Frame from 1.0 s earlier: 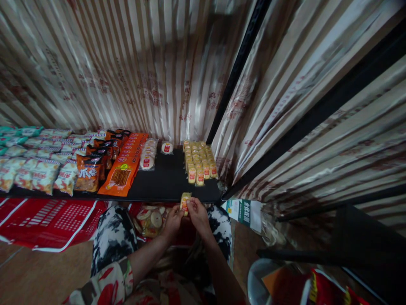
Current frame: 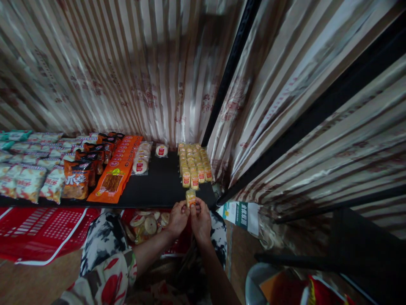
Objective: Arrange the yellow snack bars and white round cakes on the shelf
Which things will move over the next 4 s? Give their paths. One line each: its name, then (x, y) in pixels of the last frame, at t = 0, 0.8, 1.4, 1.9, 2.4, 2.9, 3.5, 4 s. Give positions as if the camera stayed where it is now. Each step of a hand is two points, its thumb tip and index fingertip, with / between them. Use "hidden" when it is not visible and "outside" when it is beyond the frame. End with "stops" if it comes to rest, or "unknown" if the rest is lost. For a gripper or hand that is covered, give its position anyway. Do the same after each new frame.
yellow wrapped snack bar: (191, 198) (201, 193) (205, 186) (205, 181) (204, 179) stops
left hand: (187, 208)/(190, 203) (197, 198)/(198, 193) (198, 195)/(199, 189) (197, 193)/(196, 186) (197, 192)/(196, 185) (197, 193)/(195, 185) (198, 194)/(196, 186) (197, 195)/(196, 188)
right hand: (194, 205)/(194, 200) (201, 202)/(204, 192) (203, 194)/(208, 186) (204, 187)/(209, 180) (203, 185)/(207, 178) stops

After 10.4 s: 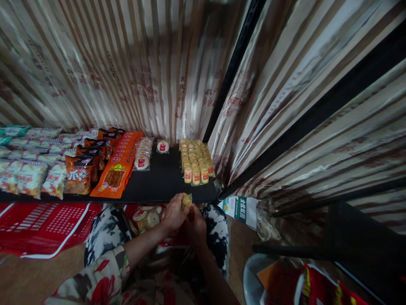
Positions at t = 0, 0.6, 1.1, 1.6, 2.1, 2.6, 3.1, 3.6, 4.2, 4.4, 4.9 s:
yellow wrapped snack bar: (187, 202) (202, 189) (208, 182) (210, 182) (217, 177) (215, 175) stops
left hand: (187, 205)/(188, 196) (201, 192)/(203, 183) (207, 186)/(208, 179) (208, 184)/(211, 176) (217, 180)/(219, 177) (214, 177)/(217, 174) (207, 176)/(212, 167) (203, 187)/(207, 181) stops
right hand: (185, 211)/(188, 205) (198, 204)/(209, 192) (198, 200)/(211, 189) (199, 199)/(209, 187) (200, 193)/(214, 183) (203, 193)/(213, 183) (202, 192)/(212, 182) (203, 191)/(213, 180) (203, 189)/(212, 178) stops

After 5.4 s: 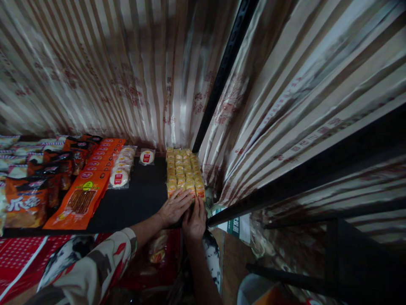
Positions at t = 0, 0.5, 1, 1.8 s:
left hand: (188, 209)/(194, 201) (188, 209)/(194, 201) (187, 208)/(195, 201) (171, 209)/(171, 194)

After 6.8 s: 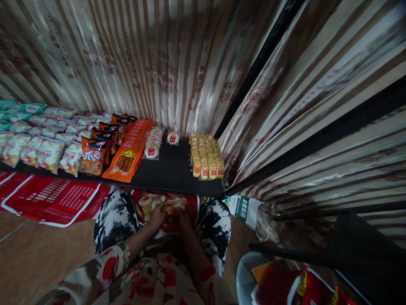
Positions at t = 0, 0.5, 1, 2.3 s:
yellow wrapped snack bar: (167, 208) (169, 206) (172, 205) (201, 191)
left hand: (165, 213)/(168, 205) (168, 208)/(170, 200) (171, 207)/(176, 199) (198, 190)/(202, 181)

